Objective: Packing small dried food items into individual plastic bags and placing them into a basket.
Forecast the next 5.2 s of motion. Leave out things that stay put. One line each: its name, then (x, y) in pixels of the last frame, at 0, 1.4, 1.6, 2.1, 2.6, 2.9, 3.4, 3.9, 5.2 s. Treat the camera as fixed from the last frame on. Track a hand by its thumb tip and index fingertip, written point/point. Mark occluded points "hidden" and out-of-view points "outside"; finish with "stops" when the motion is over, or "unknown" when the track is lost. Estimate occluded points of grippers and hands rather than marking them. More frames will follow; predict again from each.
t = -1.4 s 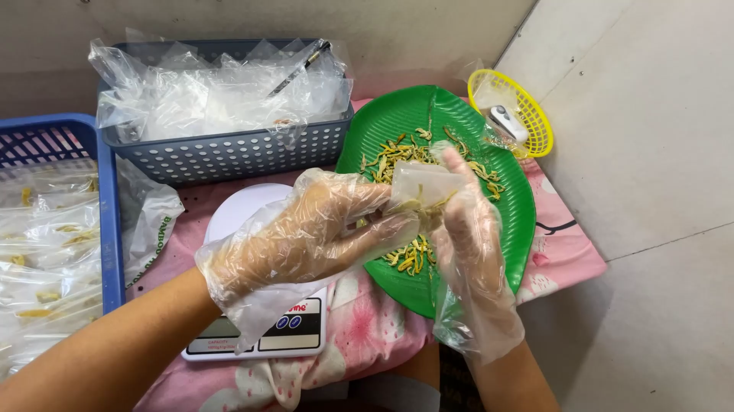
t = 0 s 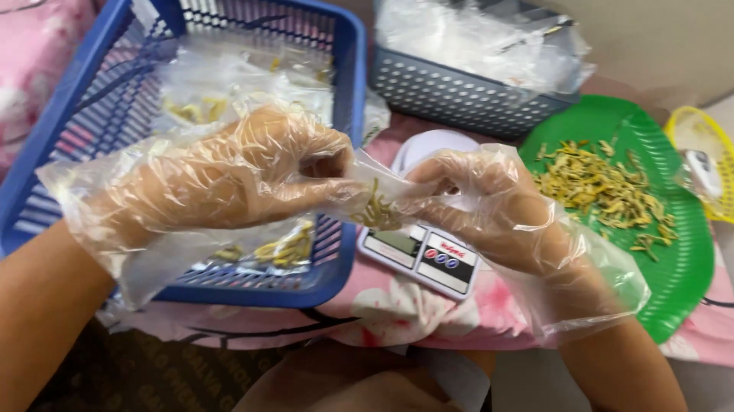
small folded clear bag of dried food: (374, 199) (169, 239) (165, 254) (165, 254) hidden hidden hidden hidden hidden
long clear bag with orange spot: hidden hidden hidden hidden hidden hidden (521, 57) (503, 60) (645, 81)
left hand: (343, 194)/(329, 194) (153, 204)/(153, 193) (192, 192)/(193, 179) (423, 130)/(385, 110) (490, 96)/(496, 59) (496, 89)/(514, 45) (493, 48)/(477, 42) (469, 32)/(507, 12) (500, 104)/(489, 76)
right hand: (408, 215)/(405, 197) (153, 244)/(181, 224) (166, 210)/(181, 203) (432, 129)/(436, 119) (534, 84)/(543, 82) (551, 69)/(557, 65) (551, 58)/(554, 44) (526, 97)/(530, 94) outside

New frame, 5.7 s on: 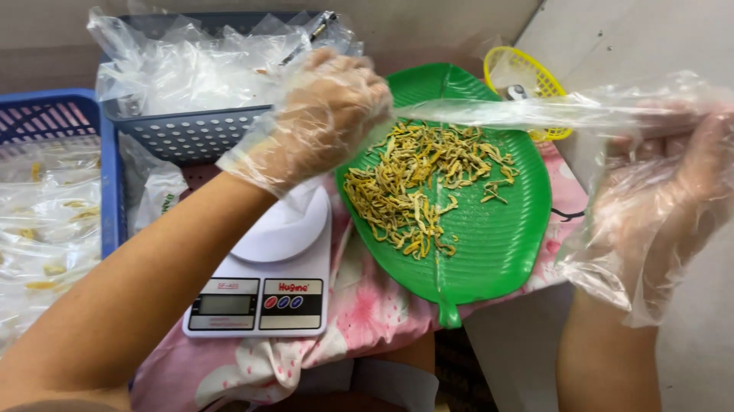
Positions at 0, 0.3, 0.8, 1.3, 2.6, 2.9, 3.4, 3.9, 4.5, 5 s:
long clear bag with orange spot: (516, 113) (497, 133) (442, 136) (266, 38) hidden hidden (193, 52) stops
long clear plastic bag: hidden hidden hidden hidden (284, 32) (289, 30) (346, 39) (465, 91) (415, 241) (422, 251)
left hand: (385, 110)/(377, 105) (350, 113)/(343, 107) (314, 87)/(306, 94) outside (274, 66)/(268, 18) (271, 46)/(258, 48) (305, 86)/(296, 69) (323, 80)/(316, 89) (402, 165)/(392, 162) (420, 199)/(399, 193)
right hand: (722, 125)/(706, 111) (701, 162)/(673, 168) (608, 151)/(592, 166) (368, 60)/(382, 53) (297, 37)/(292, 27) (312, 18)/(321, 21) outside (714, 95)/(680, 107) (488, 199)/(488, 199) (483, 197)/(482, 157)

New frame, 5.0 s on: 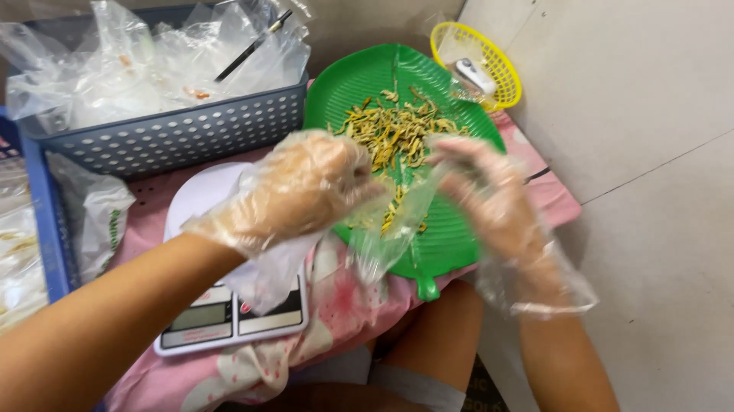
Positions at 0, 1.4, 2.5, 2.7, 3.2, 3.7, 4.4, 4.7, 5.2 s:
long clear plastic bag: (384, 240) (370, 125) (379, 148) (378, 154) (387, 169) (379, 159) (382, 168) (378, 165) (359, 177)
left hand: (377, 189)/(356, 185) (245, 13)/(239, 41) (332, 144)/(326, 142) (330, 144)/(319, 128) (395, 171)/(381, 177) (360, 152)/(357, 159) (375, 169)/(370, 177) (361, 153)/(359, 169) (349, 148)/(348, 164)
right hand: (436, 182)/(433, 142) (469, 189)/(468, 186) (438, 165)/(439, 156) (437, 162)/(451, 158) (389, 155)/(392, 169) (411, 155)/(416, 158) (395, 160)/(399, 175) (407, 161)/(411, 180) (367, 198)/(365, 170)

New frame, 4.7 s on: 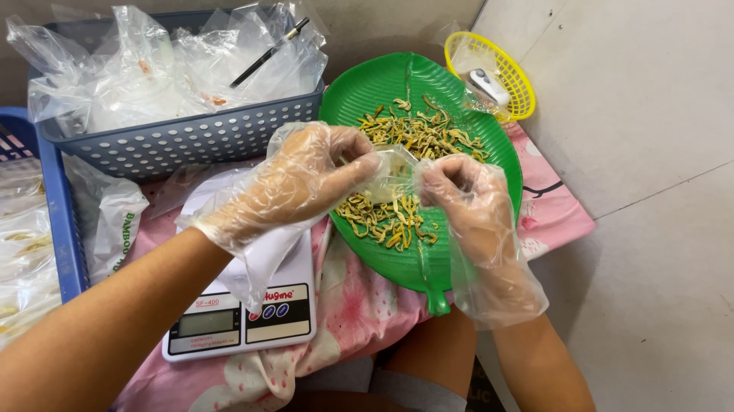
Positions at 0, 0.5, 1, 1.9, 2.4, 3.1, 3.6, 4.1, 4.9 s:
long clear plastic bag: (392, 175) (374, 188) (372, 190) (378, 194) (374, 195) (373, 195) (375, 195) (377, 197) (379, 199)
pinch of dried yellow food strips: hidden hidden hidden (398, 217) (405, 192) hidden hidden hidden hidden
pinch of dried yellow food strips: hidden hidden hidden hidden hidden hidden (415, 225) (410, 227) (442, 188)
left hand: (376, 163)/(373, 179) (365, 159)/(362, 173) (359, 169)/(356, 172) (357, 168)/(355, 183) (357, 171)/(355, 182) (358, 171)/(352, 184) (362, 171)/(354, 191) (362, 175)/(354, 191) (366, 179)/(361, 194)
right hand: (421, 172)/(424, 191) (382, 210)/(380, 182) (379, 227)/(387, 188) (383, 229)/(387, 189) (417, 201)/(417, 192) (402, 230)/(398, 198) (440, 205)/(431, 194) (421, 237)/(417, 226) (455, 198)/(453, 189)

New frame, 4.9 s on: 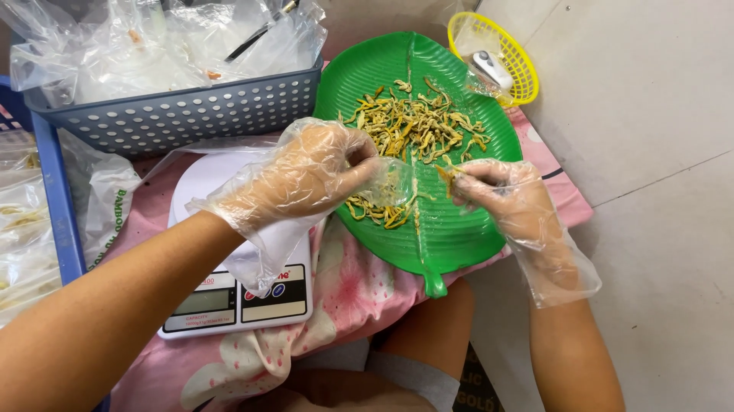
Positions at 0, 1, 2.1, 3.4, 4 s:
long clear plastic bag: (385, 181) (399, 169) (440, 131) (476, 107) (422, 197)
pinch of dried yellow food strips: (447, 173) (416, 145) hidden hidden hidden
left hand: (373, 160)/(367, 176) (403, 162)/(394, 180) (416, 160)/(393, 117) (431, 168)/(431, 163) (483, 73)/(467, 85)
right hand: (460, 184)/(458, 175) (409, 160)/(417, 140) (438, 130)/(446, 124) outside (392, 251)/(348, 226)

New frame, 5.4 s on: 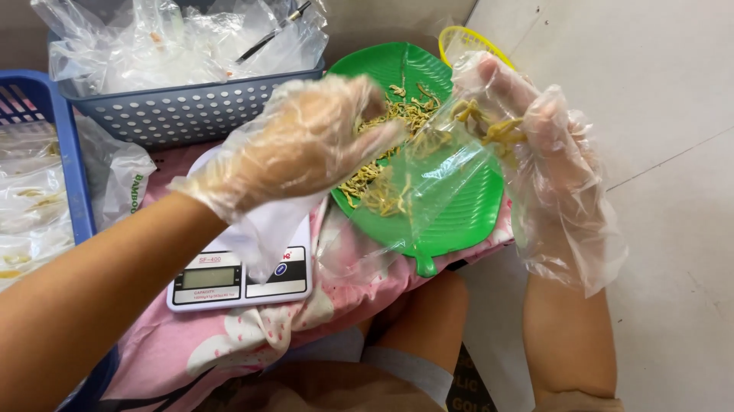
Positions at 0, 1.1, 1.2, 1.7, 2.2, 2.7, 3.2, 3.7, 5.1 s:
long clear plastic bag: (436, 172) (419, 153) (423, 170) (439, 181) (432, 174) (431, 175) (422, 174) (421, 161) (466, 146)
left hand: (396, 140)/(367, 134) (414, 91)/(409, 82) (418, 99)/(408, 92) (407, 164)/(400, 158) (439, 136)/(414, 136) (442, 143)/(422, 123) (427, 115)/(414, 125) (429, 118)/(431, 57) (402, 191)/(396, 180)
right hand: (542, 114)/(499, 88) (441, 186)/(432, 165) (440, 198)/(419, 151) (476, 176)/(475, 107) (457, 162)/(459, 136) (458, 168)/(465, 150) (442, 171)/(440, 152) (427, 176)/(425, 158) (547, 161)/(530, 119)

